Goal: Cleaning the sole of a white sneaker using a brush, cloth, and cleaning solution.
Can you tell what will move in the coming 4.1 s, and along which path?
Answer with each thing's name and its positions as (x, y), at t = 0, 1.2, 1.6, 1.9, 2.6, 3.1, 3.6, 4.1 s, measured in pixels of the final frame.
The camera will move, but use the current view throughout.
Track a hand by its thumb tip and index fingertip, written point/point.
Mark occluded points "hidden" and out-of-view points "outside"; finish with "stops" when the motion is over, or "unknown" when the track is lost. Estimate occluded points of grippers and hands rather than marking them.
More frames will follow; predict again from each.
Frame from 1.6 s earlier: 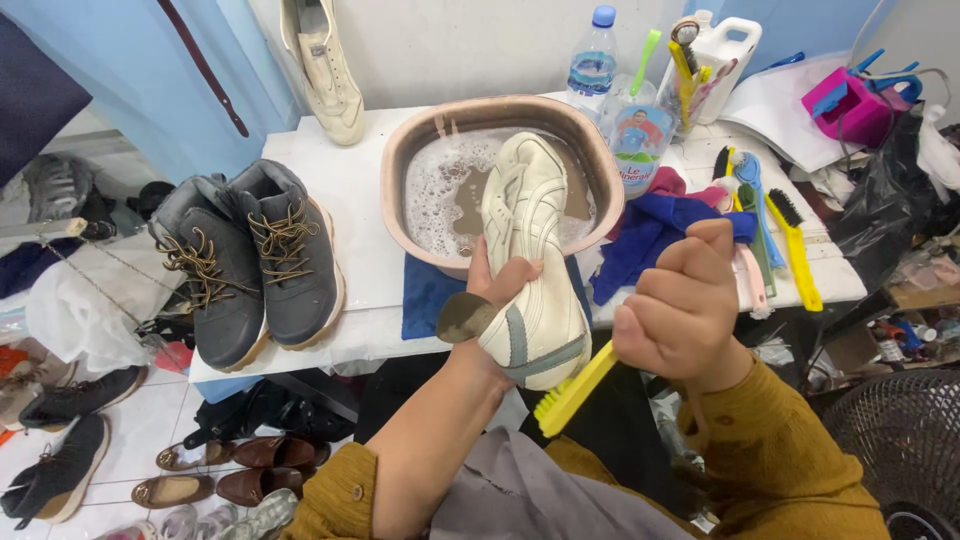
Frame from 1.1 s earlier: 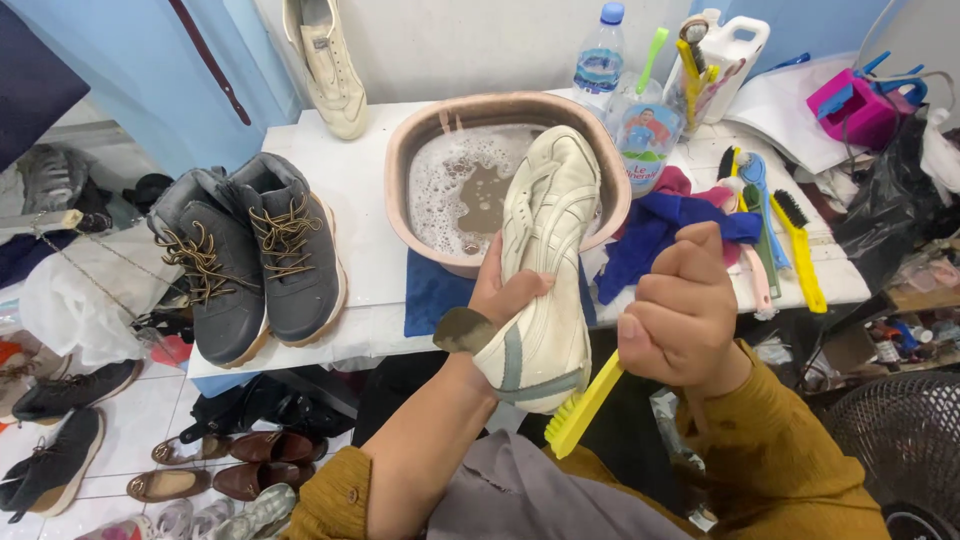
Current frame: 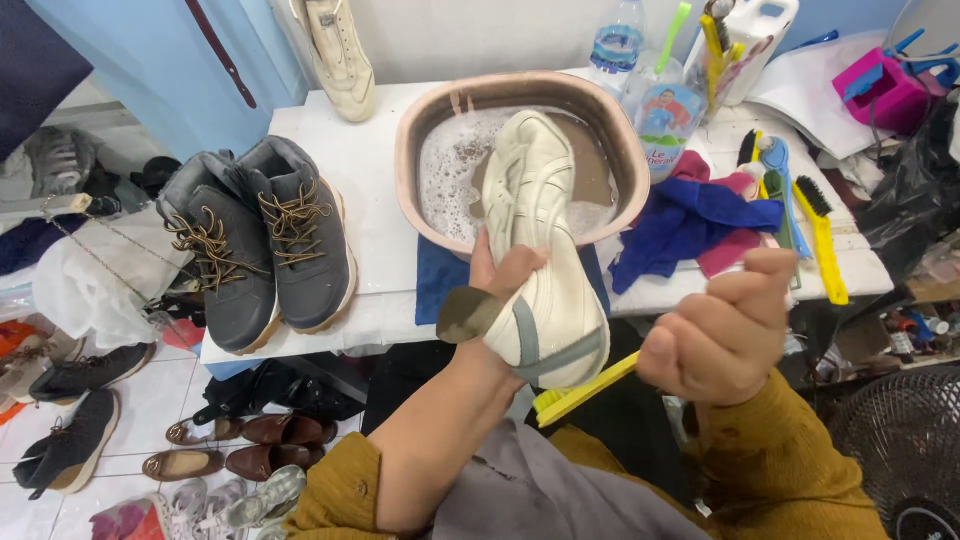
white sneaker with grey heel stripes: (537, 252) (511, 242) (497, 240) (480, 257) (478, 300) (491, 343) (501, 349) (505, 348)
yellow brush with yellow bristles: (591, 387) (679, 326) (695, 231) (654, 249) (537, 335) (621, 364) (642, 319) (643, 307)
left hand: (547, 273)/(500, 231) (523, 241)/(445, 224) (504, 240)/(432, 229) (484, 229)/(400, 245) (512, 343)/(479, 286) (558, 361)/(579, 328) (549, 374)/(581, 343) (544, 378)/(588, 348)
right hand: (671, 327)/(684, 340) (743, 280)/(737, 305) (763, 192)/(765, 244) (587, 341)/(624, 226) (504, 341)/(509, 291) (662, 315)/(679, 344) (685, 300)/(698, 330) (685, 295)/(705, 328)

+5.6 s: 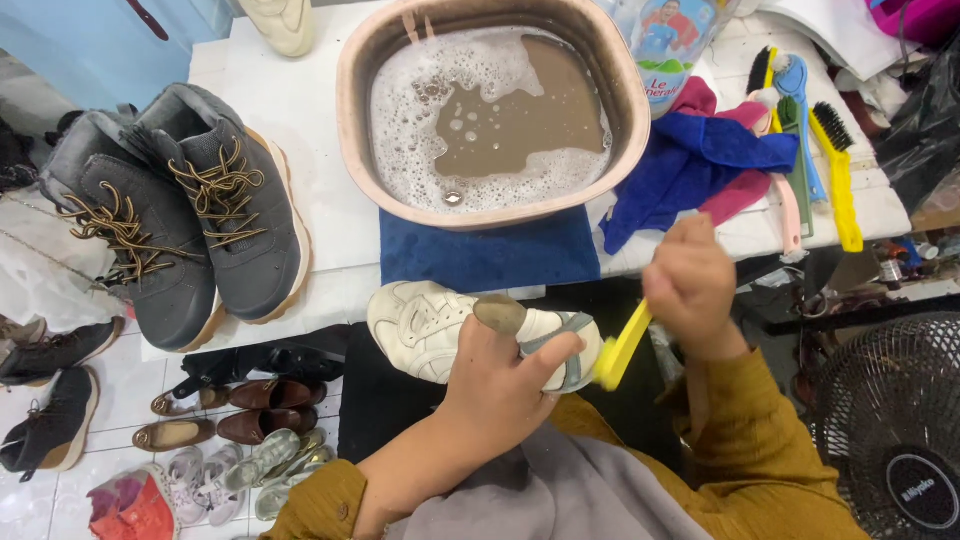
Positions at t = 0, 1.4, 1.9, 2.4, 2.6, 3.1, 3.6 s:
white sneaker with grey heel stripes: (477, 336) (480, 338) (299, 378) (407, 341) (458, 327) (513, 372) (525, 381)
yellow brush with yellow bristles: (627, 339) (736, 213) (606, 241) stops
royal blue cloth: (687, 170) (687, 170) (689, 179) (826, 190) (778, 342) (607, 414) (586, 396)
left hand: (540, 366)/(575, 345) (555, 373)/(557, 335) (356, 389)/(248, 342) (476, 375)/(358, 282) (513, 364)/(410, 278) (554, 402)/(521, 351) (554, 417)/(508, 350)
right hand: (644, 276)/(670, 307) (747, 248)/(754, 235) (679, 171)/(707, 154) (813, 204)/(860, 215) (744, 331)/(742, 302) (561, 358)/(553, 311) (619, 435)/(602, 327)

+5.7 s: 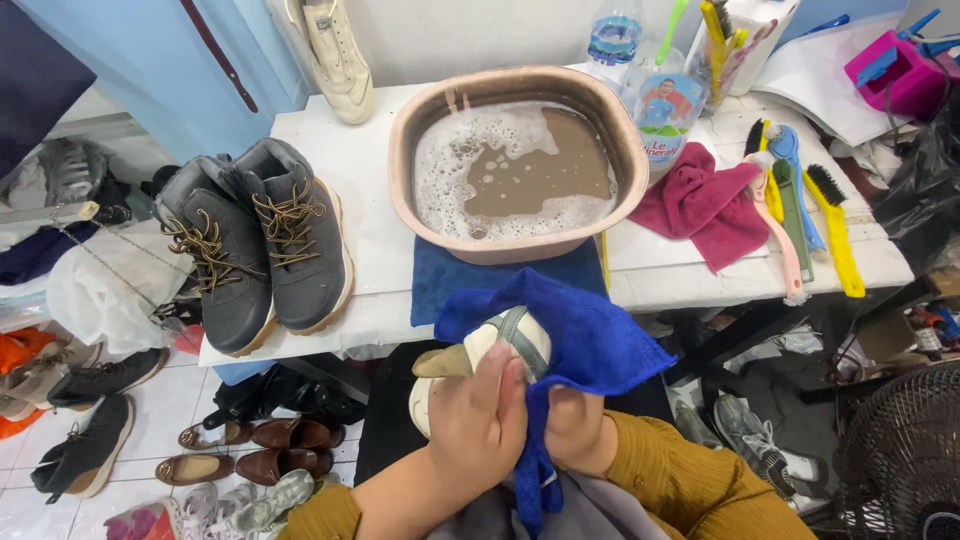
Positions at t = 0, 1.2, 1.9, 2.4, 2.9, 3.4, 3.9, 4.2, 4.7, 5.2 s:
white sneaker with grey heel stripes: (487, 360) (480, 270) (463, 250) (540, 257) (558, 253) (618, 308) (610, 364) (612, 383) (566, 331) (448, 260)
royal blue cloth: (570, 337) (557, 318) (579, 332) (623, 353) (646, 322) (737, 225) (685, 281) (711, 277) (644, 291) (520, 337)
left hand: (516, 376)/(501, 346) (421, 437)/(358, 281) (551, 435)/(545, 397) (540, 388)/(539, 335) (551, 395)/(549, 345) (553, 415)/(564, 366) (564, 425)/(572, 402) (579, 453)/(576, 355) (569, 430)/(536, 326) (491, 365)/(432, 284)
right hand: (563, 370)/(531, 354) (557, 372)/(549, 288) (542, 385)/(537, 386) (560, 347)/(546, 345) (607, 322)/(607, 313) (724, 197)/(734, 191) (688, 197)/(660, 227) (716, 253)/(737, 226) (618, 314)/(617, 297) (520, 364)/(515, 360)

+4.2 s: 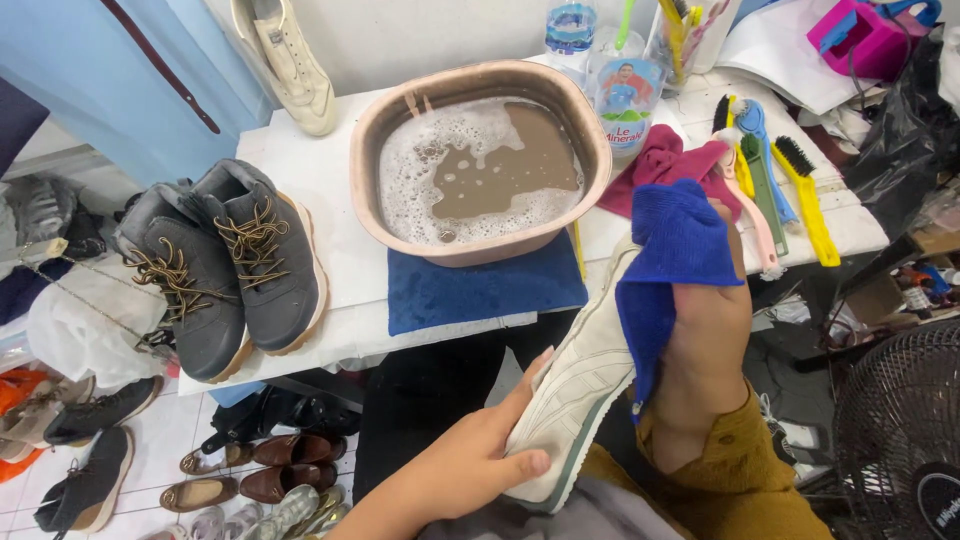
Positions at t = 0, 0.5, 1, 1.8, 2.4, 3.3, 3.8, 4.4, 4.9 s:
white sneaker with grey heel stripes: (582, 378) (536, 328) (406, 269) (274, 276) (405, 303) (436, 324) (458, 346) (476, 383) (458, 416)
royal blue cloth: (672, 262) (610, 281) (492, 337) (478, 317) (550, 329) (593, 326) (502, 364) (543, 371) (564, 392)
left hand: (552, 452)/(548, 352) (543, 429)/(507, 326) (456, 372)/(394, 294) (421, 363)/(396, 304) (376, 305)/(437, 268) (409, 353)/(428, 399) (415, 332)/(468, 398) (459, 341)/(520, 390) (441, 399)/(464, 462)
right hand: (674, 238)/(693, 209) (586, 308)/(584, 290) (494, 365)/(491, 362) (482, 349)/(474, 354) (524, 380)/(519, 307) (584, 308)/(600, 273) (491, 387)/(492, 358) (573, 339)/(540, 327) (551, 442)/(512, 343)

